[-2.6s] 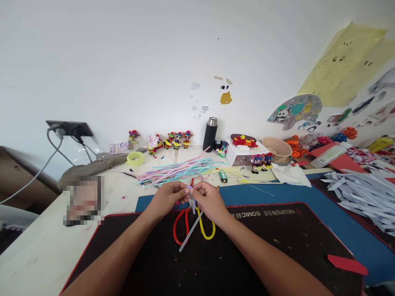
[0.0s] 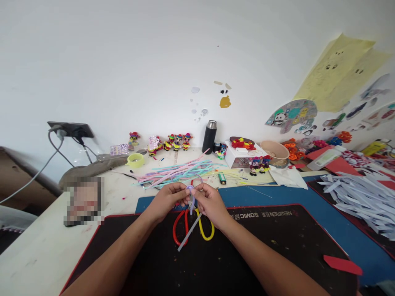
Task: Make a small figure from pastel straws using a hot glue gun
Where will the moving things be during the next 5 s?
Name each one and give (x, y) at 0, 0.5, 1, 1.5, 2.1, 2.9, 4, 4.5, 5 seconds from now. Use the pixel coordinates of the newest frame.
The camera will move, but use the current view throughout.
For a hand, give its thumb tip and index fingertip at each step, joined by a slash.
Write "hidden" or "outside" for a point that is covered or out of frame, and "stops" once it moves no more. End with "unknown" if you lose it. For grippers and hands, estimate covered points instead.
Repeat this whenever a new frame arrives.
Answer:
lavender straw piece: (191, 191) (190, 190) (188, 187) (185, 188) (186, 189) (187, 190) (189, 192) (202, 187) (195, 196)
yellow hot glue gun: hidden hidden (205, 209) (213, 207) (217, 202) (235, 208) (244, 210) stops
left hand: (193, 192)/(189, 196) (194, 190)/(189, 194) (188, 184)/(185, 189) (184, 182)/(181, 187) (186, 183)/(182, 188) (189, 187)/(183, 193) (191, 190)/(186, 197) (156, 171)/(157, 170) (168, 183)/(164, 186)
right hand: (191, 189)/(195, 193) (189, 190)/(194, 196) (199, 192)/(201, 196) (217, 219)/(217, 208) (222, 212)/(221, 206) (233, 202)/(232, 207) (190, 187)/(192, 193) (203, 185)/(205, 191) (197, 193)/(199, 200)

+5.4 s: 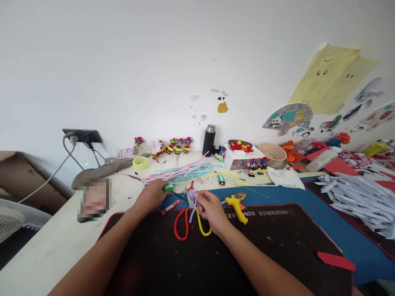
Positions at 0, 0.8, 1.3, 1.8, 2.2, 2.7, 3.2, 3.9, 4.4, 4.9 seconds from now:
lavender straw piece: (194, 197) (185, 195) (186, 197) (181, 197) (189, 195) (221, 196) (210, 187) (206, 186) stops
yellow hot glue gun: (235, 204) (235, 204) (235, 204) (235, 204) (235, 204) (235, 204) (235, 204) (236, 206) (238, 202) (238, 186)
small green straw figure: (169, 188) (178, 194) (167, 184) (167, 184) (167, 186) (169, 187) (170, 188) (173, 189) (172, 190) (170, 186)
left hand: (167, 191)/(169, 187) (182, 200)/(185, 185) (174, 188)/(172, 182) (173, 187)/(171, 183) (174, 189)/(171, 185) (176, 191)/(173, 187) (177, 192)/(174, 187) (177, 195)/(175, 189) (176, 196)/(176, 189) (176, 190)/(173, 184)
right hand: (194, 193)/(198, 200) (187, 191)/(191, 199) (186, 193)/(190, 200) (181, 195)/(183, 200) (190, 193)/(191, 197) (224, 198)/(225, 202) (208, 189)/(218, 198) (236, 209)/(243, 209) (239, 206)/(244, 205) (238, 192)/(237, 188)

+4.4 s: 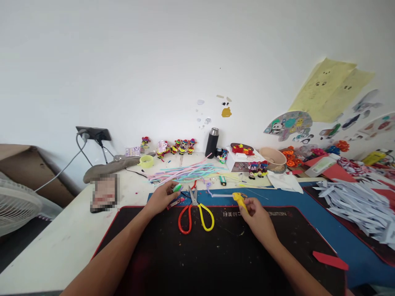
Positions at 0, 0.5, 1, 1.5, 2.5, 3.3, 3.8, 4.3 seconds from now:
yellow hot glue gun: (239, 200) (242, 183) (215, 163) (204, 155) (211, 165) (214, 167) (210, 171) (210, 171)
small green straw figure: (177, 187) (175, 183) (178, 169) (176, 174) (178, 176) (182, 180) (187, 183) (189, 182)
left hand: (181, 192)/(180, 187) (181, 187)/(178, 182) (183, 173)/(180, 170) (181, 176)/(178, 174) (182, 177)/(179, 173) (188, 182)/(184, 177) (191, 186)/(185, 180) (195, 189)/(188, 183)
right hand: (239, 205)/(244, 204) (240, 190)/(238, 188) (216, 174)/(213, 180) (204, 168)/(202, 175) (206, 171)/(203, 180) (205, 171)/(199, 179) (193, 179)/(191, 182) (192, 180)/(196, 187)

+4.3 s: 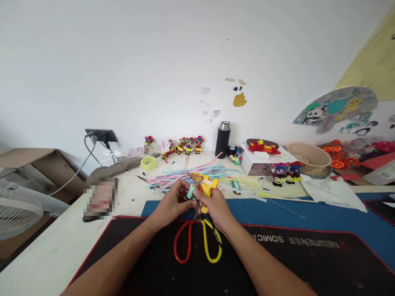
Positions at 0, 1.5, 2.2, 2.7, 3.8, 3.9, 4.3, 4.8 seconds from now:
small green straw figure: (190, 192) (177, 180) (179, 182) (179, 182) (177, 181) stops
left hand: (197, 201)/(189, 192) (181, 184)/(178, 176) (181, 186)/(180, 179) (181, 187)/(180, 180) (178, 185)/(178, 178) stops
right hand: (192, 189)/(199, 197) (198, 185)/(195, 195) (194, 187)/(196, 202) (195, 186)/(198, 203) (196, 186)/(199, 203) stops

